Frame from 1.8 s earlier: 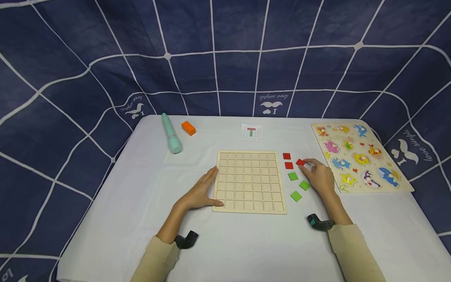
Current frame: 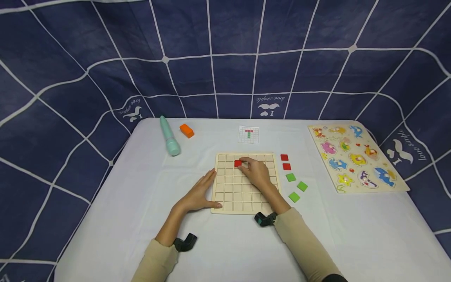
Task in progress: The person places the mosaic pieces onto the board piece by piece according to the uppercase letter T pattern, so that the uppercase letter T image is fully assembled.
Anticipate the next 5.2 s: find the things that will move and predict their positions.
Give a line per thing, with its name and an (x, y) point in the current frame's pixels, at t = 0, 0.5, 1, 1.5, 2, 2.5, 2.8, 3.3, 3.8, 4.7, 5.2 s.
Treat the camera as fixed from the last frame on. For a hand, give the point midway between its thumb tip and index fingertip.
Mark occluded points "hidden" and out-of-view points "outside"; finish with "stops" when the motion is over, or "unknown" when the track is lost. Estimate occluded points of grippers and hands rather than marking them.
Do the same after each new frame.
red square tile: (287, 166) (287, 166) (287, 166) (287, 166) (287, 166) (287, 166) (287, 166) (287, 166) (286, 167) (258, 162) (246, 161)
right hand: (237, 164) (236, 164) (238, 166) (269, 165) (289, 163) (288, 165) (287, 166) (287, 167) (287, 168) (257, 164) (245, 162)

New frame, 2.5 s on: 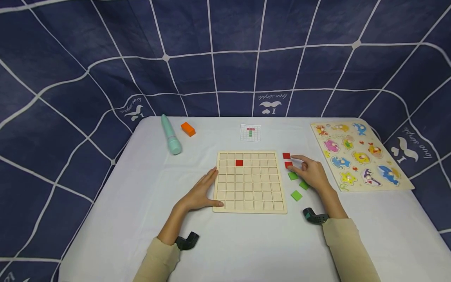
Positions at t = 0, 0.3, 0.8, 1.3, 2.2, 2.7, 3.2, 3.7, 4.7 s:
red square tile: (288, 164) (289, 165) (289, 164) (288, 165) (260, 161) (248, 160) stops
right hand: (290, 164) (289, 165) (289, 166) (289, 167) (259, 163) (246, 161) (246, 163) (249, 162) (286, 156)

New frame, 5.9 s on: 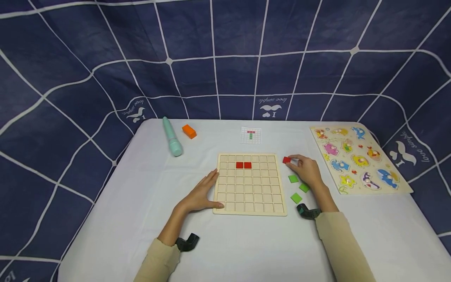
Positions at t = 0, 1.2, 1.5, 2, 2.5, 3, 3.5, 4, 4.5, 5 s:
red square tile: (287, 160) (256, 165) stops
green square tile: (293, 179) (293, 179) (293, 179) (293, 179) (293, 179) (293, 179) (293, 179) (293, 176) (269, 174) (249, 171)
right hand: (288, 161) (255, 165) (255, 166) (265, 169) (288, 178) (293, 180) (294, 182) (293, 180) (268, 177) (248, 172)

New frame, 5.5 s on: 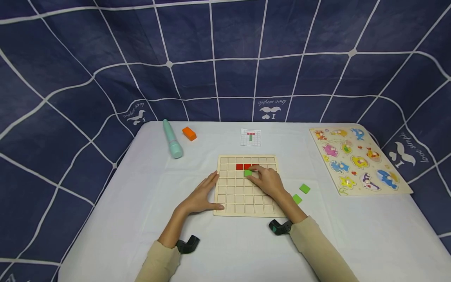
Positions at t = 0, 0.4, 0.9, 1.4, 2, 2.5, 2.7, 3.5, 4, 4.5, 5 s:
green square tile: (304, 189) (304, 189) (304, 189) (305, 189) (305, 188) (305, 188) (305, 188) (304, 185) (281, 182) (251, 181) (248, 181)
right hand: (246, 174) (246, 175) (256, 177) (290, 186) (304, 188) (304, 191) (304, 191) (304, 188) (280, 184) (249, 184) (246, 184)

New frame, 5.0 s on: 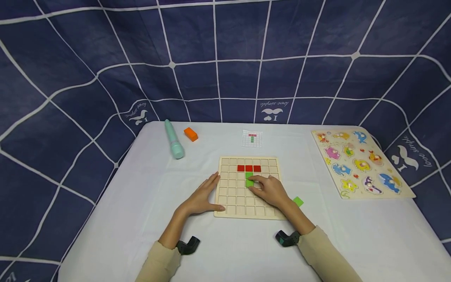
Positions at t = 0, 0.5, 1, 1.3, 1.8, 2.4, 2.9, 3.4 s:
right hand: (247, 185) (247, 185) (262, 192) (283, 199) (294, 203) (296, 207) (301, 208) (299, 201)

